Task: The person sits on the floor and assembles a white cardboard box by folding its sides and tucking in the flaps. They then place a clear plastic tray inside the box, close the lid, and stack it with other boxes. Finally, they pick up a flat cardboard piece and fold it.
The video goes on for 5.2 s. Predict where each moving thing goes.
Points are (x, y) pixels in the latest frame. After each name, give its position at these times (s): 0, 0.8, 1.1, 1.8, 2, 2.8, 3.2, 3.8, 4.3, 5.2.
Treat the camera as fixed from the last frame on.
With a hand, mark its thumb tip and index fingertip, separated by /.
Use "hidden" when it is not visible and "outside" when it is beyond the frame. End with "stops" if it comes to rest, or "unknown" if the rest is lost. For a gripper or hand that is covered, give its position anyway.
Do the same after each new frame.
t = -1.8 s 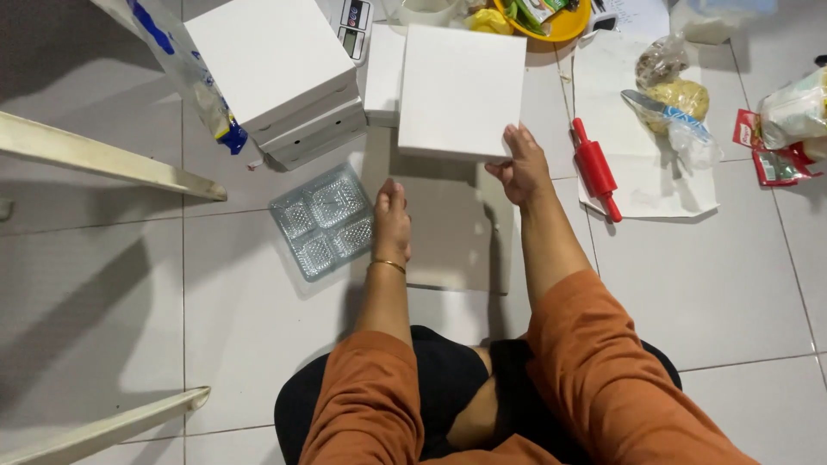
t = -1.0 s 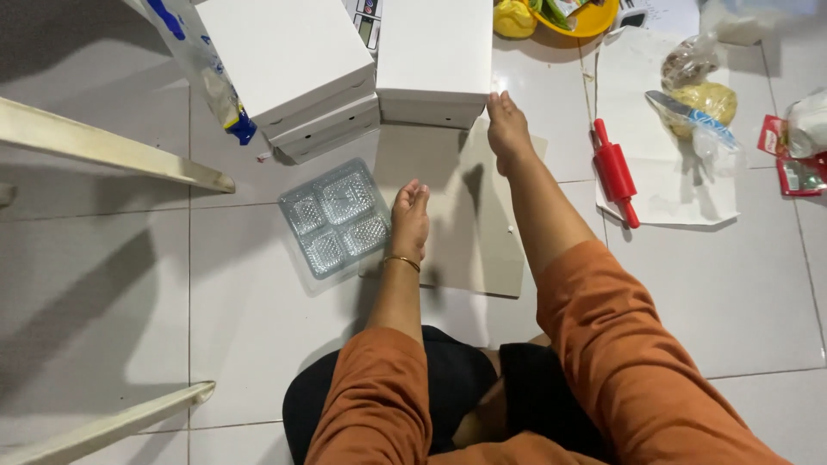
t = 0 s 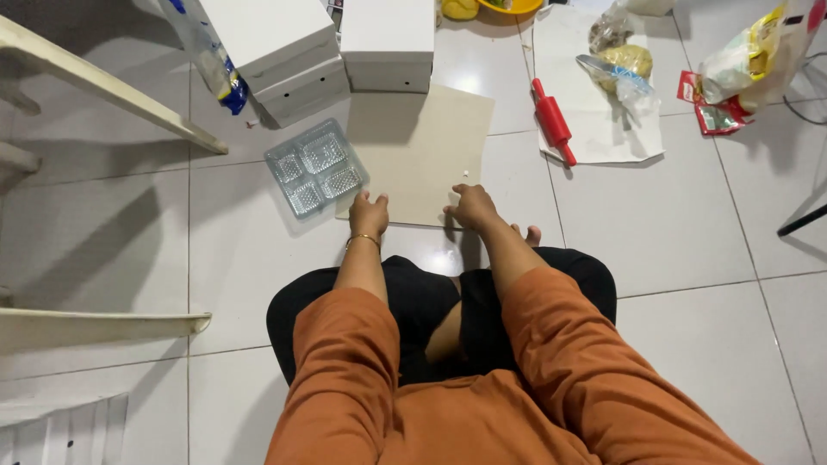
flat cardboard box blank: (416, 155) (416, 155) (433, 144) (427, 150) (429, 151) (428, 161) (429, 159) (426, 151) (427, 148) (421, 129)
left hand: (388, 193)/(370, 191) (403, 206)/(374, 202) (423, 238)/(395, 190) (405, 208)/(413, 202) (417, 219)/(421, 211) (420, 243)/(419, 219) (419, 234)/(421, 217) (418, 212)/(419, 215) (406, 218)/(410, 202) (406, 172)/(402, 170)
right hand: (447, 207)/(455, 188) (463, 189)/(473, 187) (490, 162)/(496, 151) (450, 203)/(445, 201) (450, 206)/(446, 208) (451, 227)/(449, 217) (456, 223)/(445, 215) (450, 210)/(449, 210) (455, 204)/(453, 195) (465, 177)/(495, 122)

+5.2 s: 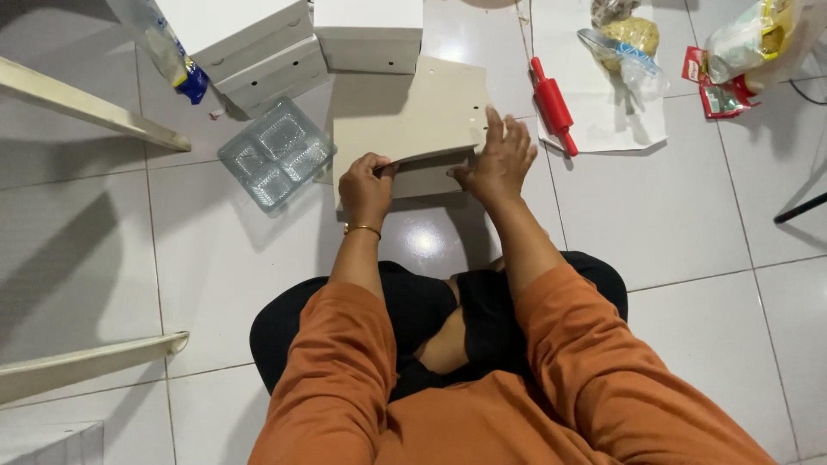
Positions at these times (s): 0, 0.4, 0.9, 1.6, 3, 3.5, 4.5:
flat cardboard box blank: (408, 119) (402, 115) (407, 107) (391, 75) (408, 135) (414, 131) (415, 123)
left hand: (393, 168)/(388, 166) (376, 164)/(382, 158) (332, 135)/(312, 126) (452, 165)/(355, 123) (397, 207)/(410, 184) (401, 195)/(407, 203) (414, 200)/(416, 176)
right hand: (458, 173)/(491, 112) (460, 188)/(506, 115) (490, 128)/(490, 121) (452, 144)/(440, 126) (414, 214)/(407, 203) (442, 201)/(444, 201) (426, 186)/(421, 165)

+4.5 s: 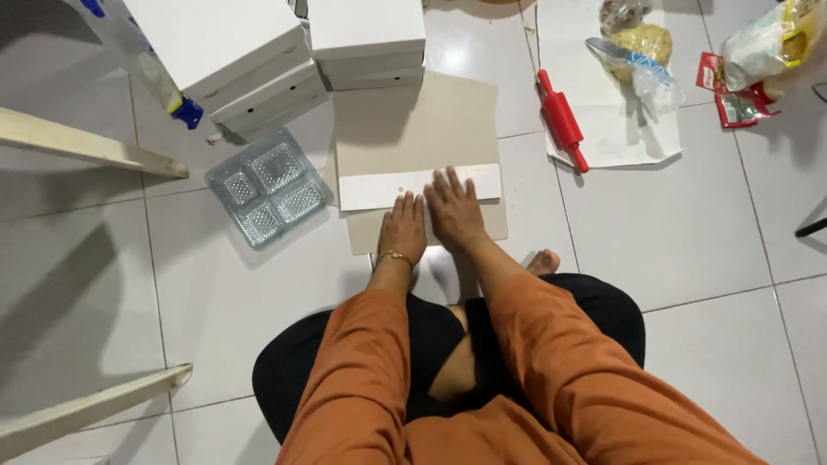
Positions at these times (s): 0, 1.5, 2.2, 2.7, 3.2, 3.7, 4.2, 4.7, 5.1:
flat cardboard box blank: (417, 145) (416, 148) (415, 150) (417, 154) (386, 136) (434, 209) (427, 242) (455, 191) (424, 176)
left hand: (418, 223)/(419, 198) (378, 223)/(370, 205) (432, 208)/(431, 170) (403, 211)/(410, 203) (425, 167)/(414, 172) (381, 218)/(390, 198) (358, 182)/(361, 175) (395, 181)/(389, 186) (373, 185)/(373, 176)
right hand: (430, 209)/(424, 188) (445, 233)/(468, 197) (442, 228)/(465, 198) (473, 170)/(485, 177) (423, 247)/(411, 229) (424, 193)/(478, 99) (421, 203)/(407, 166) (400, 186)/(401, 167) (414, 185)/(425, 169)

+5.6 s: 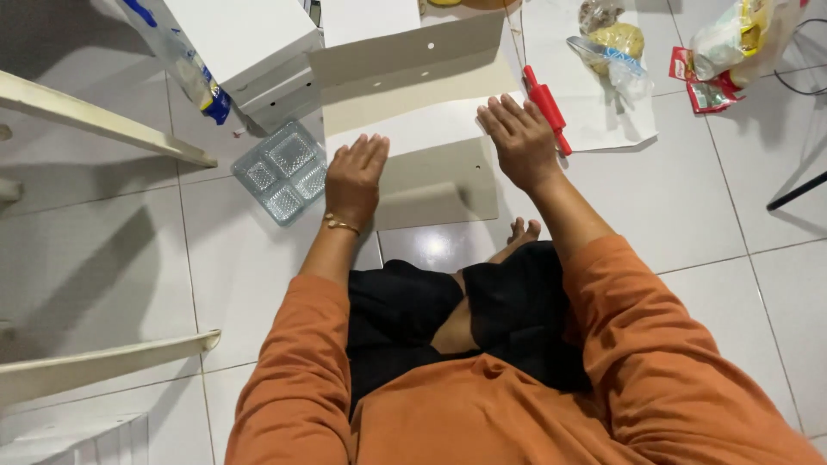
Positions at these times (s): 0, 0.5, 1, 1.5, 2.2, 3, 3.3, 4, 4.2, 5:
flat cardboard box blank: (420, 93) (415, 140) (416, 136) (416, 135) (405, 143) (428, 122) (407, 138) (401, 143) (401, 138) (408, 136)
left hand: (377, 158)/(387, 142) (400, 207)/(408, 186) (409, 211)/(403, 184) (405, 212)/(394, 183) (449, 213)/(436, 149) (425, 163)/(455, 154) (401, 232)/(423, 171) (383, 207)/(387, 209) (385, 202)/(381, 189) (389, 189)/(386, 182)
right hand: (487, 124)/(479, 109) (423, 208)/(424, 175) (421, 203)/(431, 171) (453, 188)/(472, 158) (461, 165)/(475, 150) (477, 143)/(487, 156) (428, 194)/(425, 188) (434, 205)/(435, 198) (438, 191)/(433, 185) (435, 177)/(445, 155)

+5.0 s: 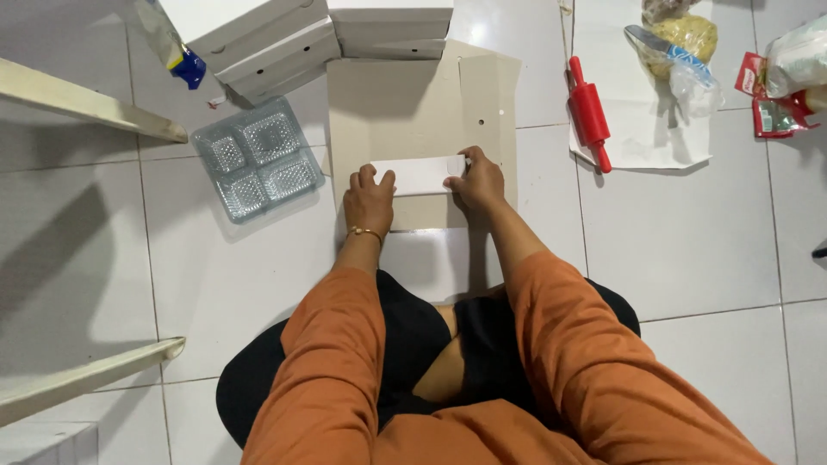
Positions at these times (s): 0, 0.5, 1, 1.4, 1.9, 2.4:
left hand: (391, 189)/(389, 180) (423, 219)/(430, 206) (421, 224)/(423, 195) (407, 219)/(398, 191) (400, 218)/(397, 192) (473, 179)/(429, 147)
right hand: (447, 182)/(461, 157) (435, 193)/(440, 192) (421, 237)/(434, 187) (430, 238)/(443, 188) (438, 218)/(459, 183) (462, 174)/(474, 182)

